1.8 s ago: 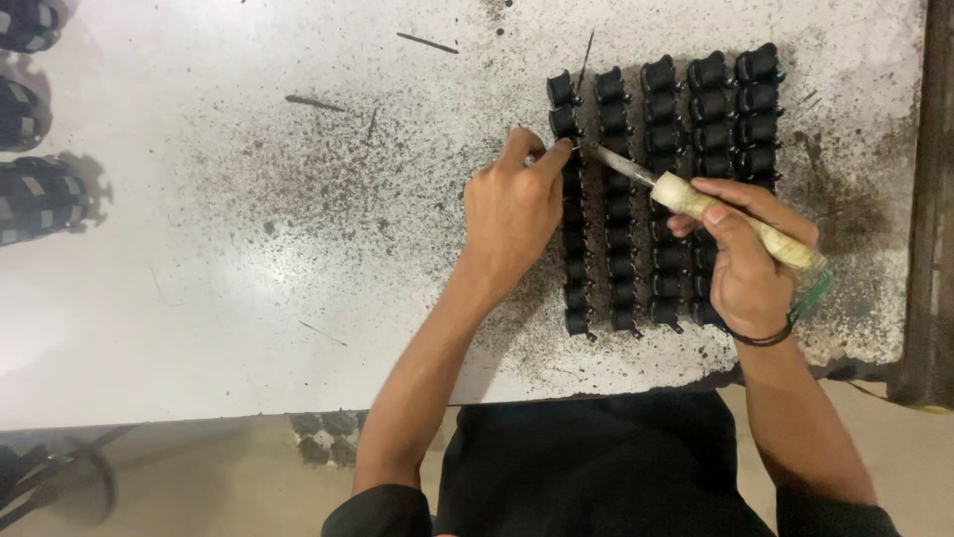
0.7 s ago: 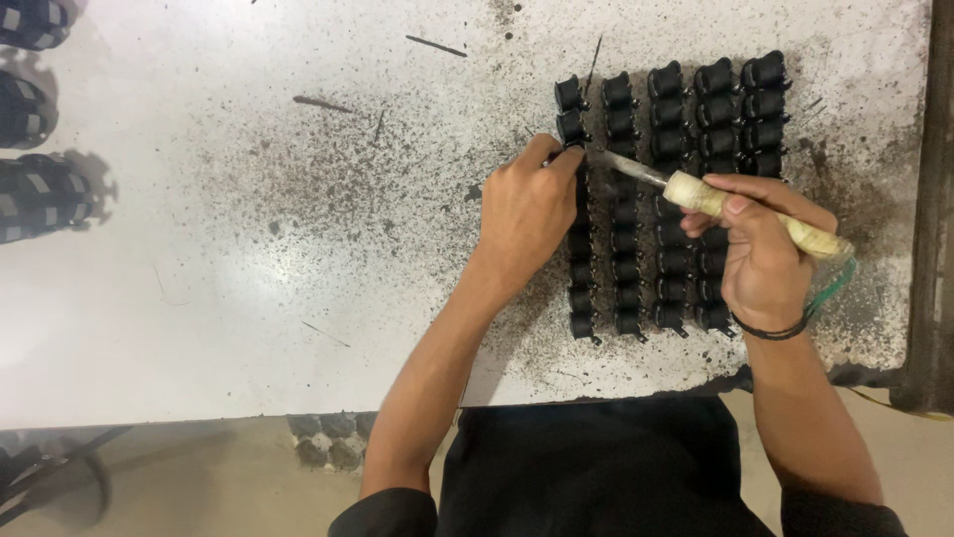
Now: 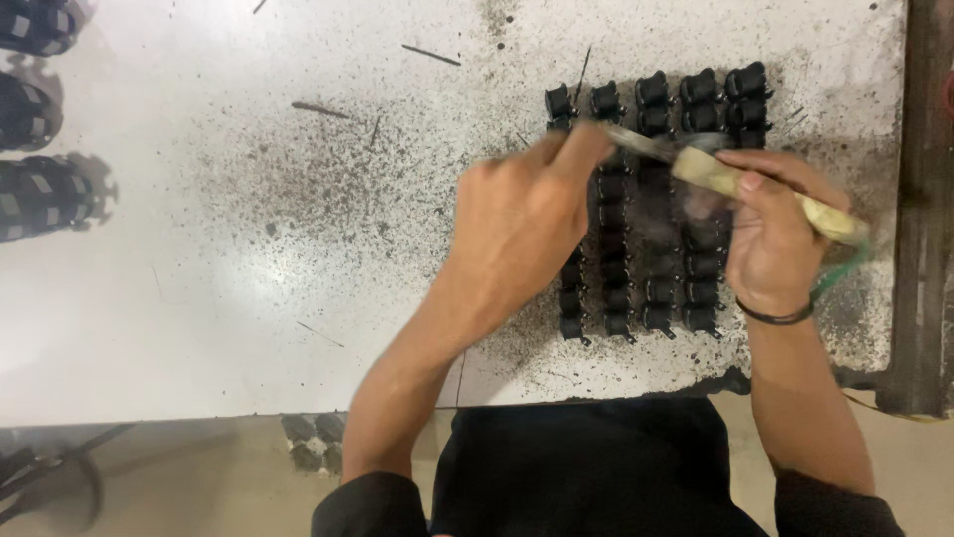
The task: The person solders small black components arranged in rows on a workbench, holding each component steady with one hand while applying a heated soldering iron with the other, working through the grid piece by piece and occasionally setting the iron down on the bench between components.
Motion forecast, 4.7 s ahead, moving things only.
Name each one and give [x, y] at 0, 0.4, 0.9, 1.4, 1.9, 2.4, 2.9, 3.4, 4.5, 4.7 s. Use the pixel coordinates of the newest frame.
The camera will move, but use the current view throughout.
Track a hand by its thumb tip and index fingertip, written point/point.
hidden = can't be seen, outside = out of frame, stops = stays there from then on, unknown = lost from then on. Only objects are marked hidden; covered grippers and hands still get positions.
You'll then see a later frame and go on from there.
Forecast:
soldering iron with cream taped handle: [721, 178] [681, 174] [684, 167] [689, 168] [684, 169] [678, 135] [680, 140] [689, 140] [741, 131] [723, 137]
thin solder wire: [568, 135] [564, 123] [569, 123] [571, 122] [569, 123] [569, 110] [568, 97] [571, 96] hidden hidden
left hand: [567, 153]/[579, 149] [535, 144]/[555, 117] [551, 136]/[564, 125] [554, 146]/[560, 133] [556, 132]/[556, 127] [526, 43]/[553, 28] [548, 109]/[559, 100] [553, 110]/[553, 114] [557, 58]/[589, 50] [564, 45]/[593, 25]
right hand: [747, 178]/[723, 167] [704, 178]/[687, 162] [709, 164]/[689, 150] [720, 166]/[699, 152] [712, 169]/[692, 159] [702, 134]/[685, 119] [704, 139]/[684, 124] [717, 134]/[695, 122] [779, 127]/[753, 120] [749, 135]/[731, 121]

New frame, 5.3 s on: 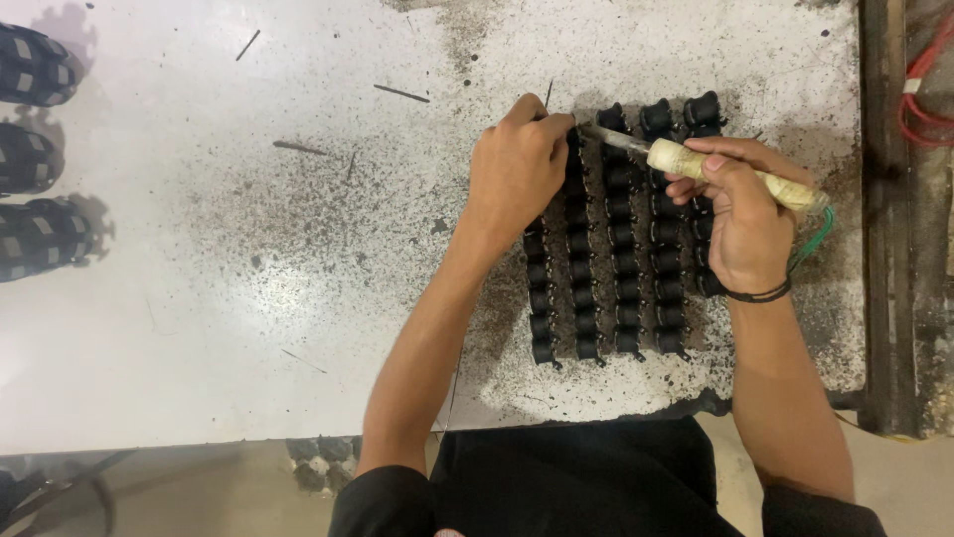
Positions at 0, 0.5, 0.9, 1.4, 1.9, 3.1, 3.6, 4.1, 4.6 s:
soldering iron with cream taped handle: [690, 163] [706, 160] [704, 159] [737, 158] [692, 186] [697, 189] [708, 218] stops
thin solder wire: [575, 122] [576, 121] [576, 120] [576, 133] [576, 146] hidden [577, 170] [582, 177] [588, 173]
left hand: [558, 138]/[569, 125] [564, 136]/[564, 137] [561, 130]/[569, 125] [560, 127]/[560, 120] [556, 156]/[570, 145] [562, 157]/[568, 145] [552, 183]/[565, 165] [566, 191]/[575, 180] [569, 195]/[581, 179]
right hand: [720, 158]/[699, 146] [731, 156]/[708, 147] [728, 155]/[706, 143] [762, 157]/[739, 149] [720, 182]/[700, 170] [723, 185]/[704, 175] [739, 217]/[718, 207] [735, 213]/[709, 207] [747, 216]/[722, 207]

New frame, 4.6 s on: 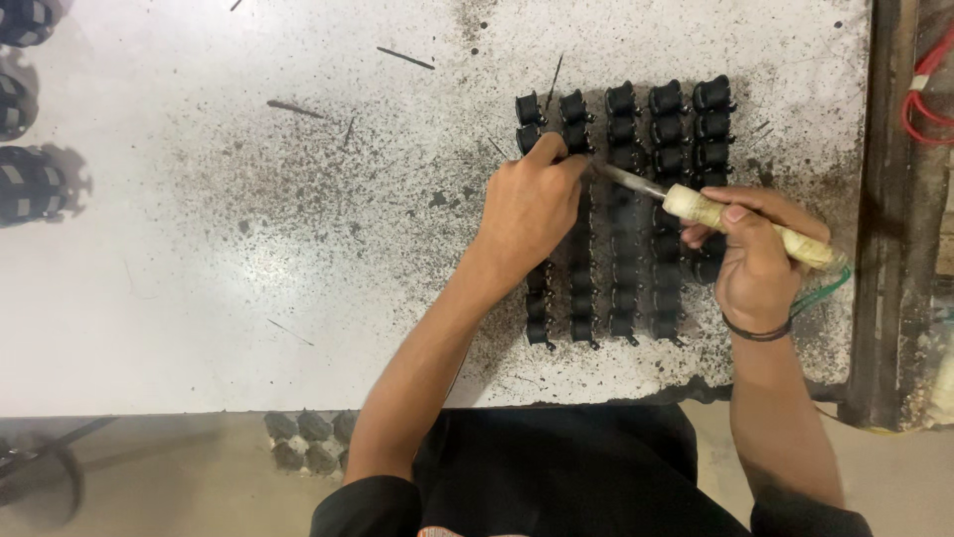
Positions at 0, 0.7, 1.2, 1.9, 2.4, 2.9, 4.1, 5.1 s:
soldering iron with cream taped handle: [707, 212] [708, 212] [707, 251] [709, 244] [710, 246] [710, 250] [707, 285] [717, 286]
thin solder wire: [590, 158] [586, 172] [583, 184] [592, 189] [596, 188] hidden [592, 222] hidden
left hand: [570, 180]/[583, 164] [570, 173]/[574, 161] [559, 197]/[570, 180] [572, 205]/[583, 188] [576, 202]/[590, 189] [574, 202]/[584, 194] [566, 234]/[585, 218] [577, 239]/[589, 223]
right hand: [746, 209]/[722, 199] [741, 212]/[717, 202] [745, 250]/[722, 238] [742, 246]/[717, 235] [745, 248]/[717, 238] [751, 251]/[730, 238] [736, 293]/[717, 277] [745, 298]/[725, 283]

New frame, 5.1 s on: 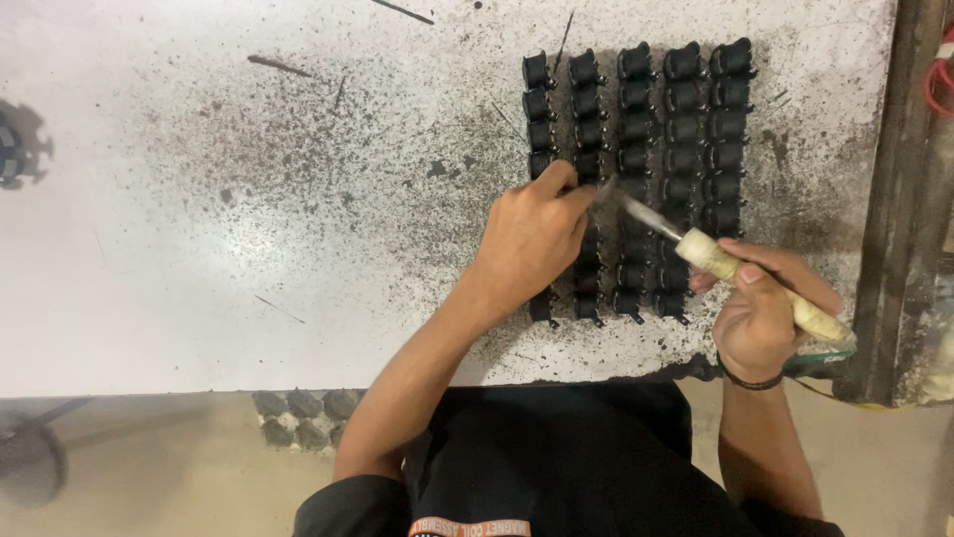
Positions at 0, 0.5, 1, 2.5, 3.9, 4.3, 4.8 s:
soldering iron with cream taped handle: [718, 263] [709, 264] [753, 268] [715, 295] [705, 316] [712, 322] [707, 324]
left hand: [577, 213]/[590, 196] [575, 202]/[588, 192] [564, 207]/[571, 187] [579, 235]/[590, 218] [568, 273]/[585, 253] [572, 269]/[583, 252] [572, 263]/[582, 247]
right hand: [746, 275]/[726, 259] [747, 271]/[729, 257] [775, 282]/[756, 263] [747, 307]/[726, 283] [740, 322]/[718, 309] [746, 335]/[723, 312] [735, 335]/[719, 311]

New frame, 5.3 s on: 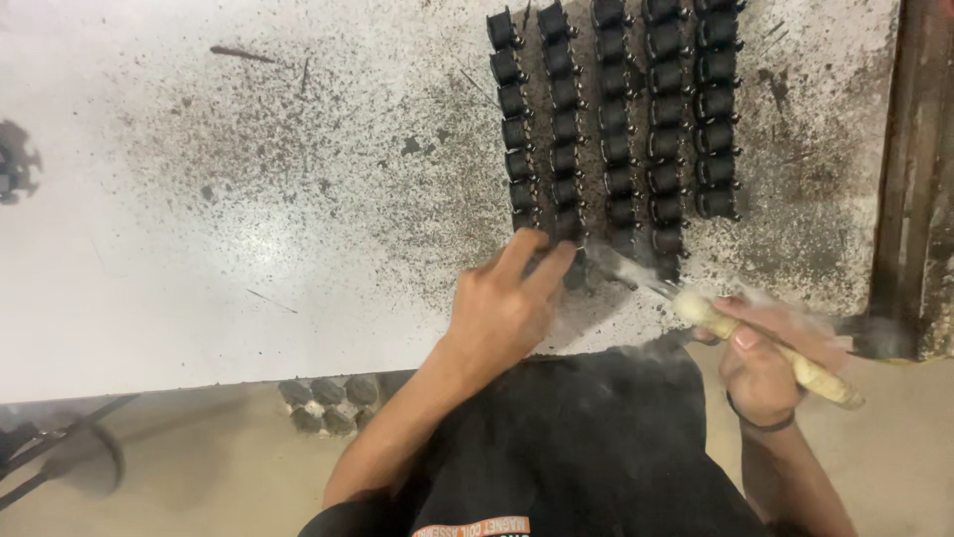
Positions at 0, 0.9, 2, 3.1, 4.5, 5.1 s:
soldering iron with cream taped handle: [717, 321] [711, 332] [696, 343] [709, 351] [701, 367] [746, 365]
thin solder wire: [578, 248] hidden hidden [588, 281] hidden hidden
left hand: [549, 276]/[562, 244] [568, 270]/[579, 248] [571, 268]/[580, 249] [565, 313]/[582, 280] [566, 297]/[580, 273] [564, 302]/[575, 282]
right hand: [753, 328]/[744, 303] [723, 338]/[712, 312] [719, 349]/[715, 324] [744, 361]/[715, 340] [723, 379]/[715, 347] [768, 380]/[750, 348]

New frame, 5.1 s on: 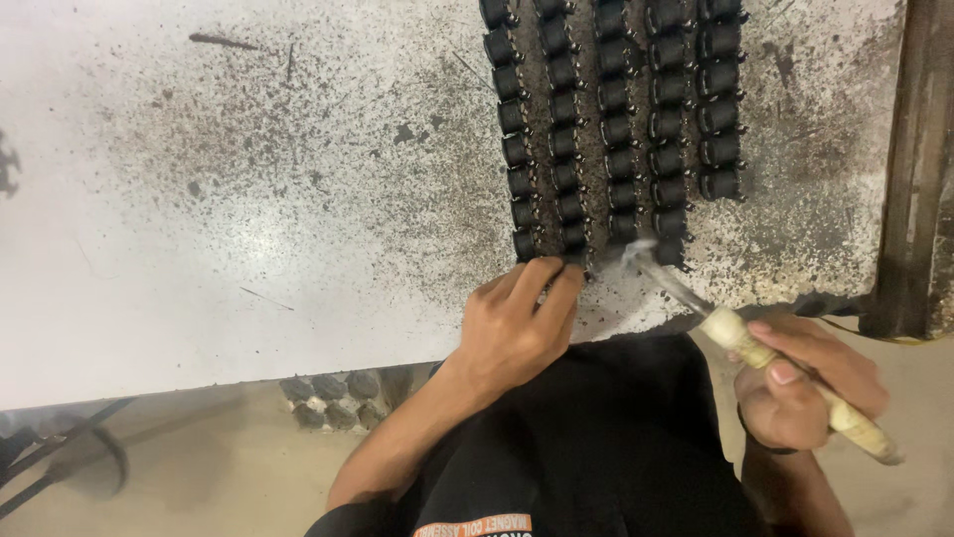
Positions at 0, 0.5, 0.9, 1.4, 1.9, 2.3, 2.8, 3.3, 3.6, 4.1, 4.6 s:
soldering iron with cream taped handle: [748, 348] [707, 353] [727, 305] [739, 294] [748, 275] [749, 278] [758, 275] [729, 312] [701, 333] [709, 326] [689, 341]
left hand: [563, 290]/[574, 269] [561, 290]/[573, 263] [564, 261]/[570, 232] [568, 256]/[575, 231] [569, 258]/[577, 230] [569, 257]/[577, 230] [565, 260]/[577, 231] [559, 263]/[576, 233] [557, 267]/[576, 235] [564, 272]/[581, 235] [567, 272]/[583, 234]
right hand: [771, 362]/[752, 330] [741, 366]/[730, 337] [731, 324]/[735, 291] [726, 299]/[736, 271] [740, 281]/[748, 248] [732, 285]/[737, 255] [759, 273]/[757, 250] [736, 328]/[739, 299] [693, 352]/[695, 322] [703, 340]/[696, 318] [706, 365]/[672, 336]

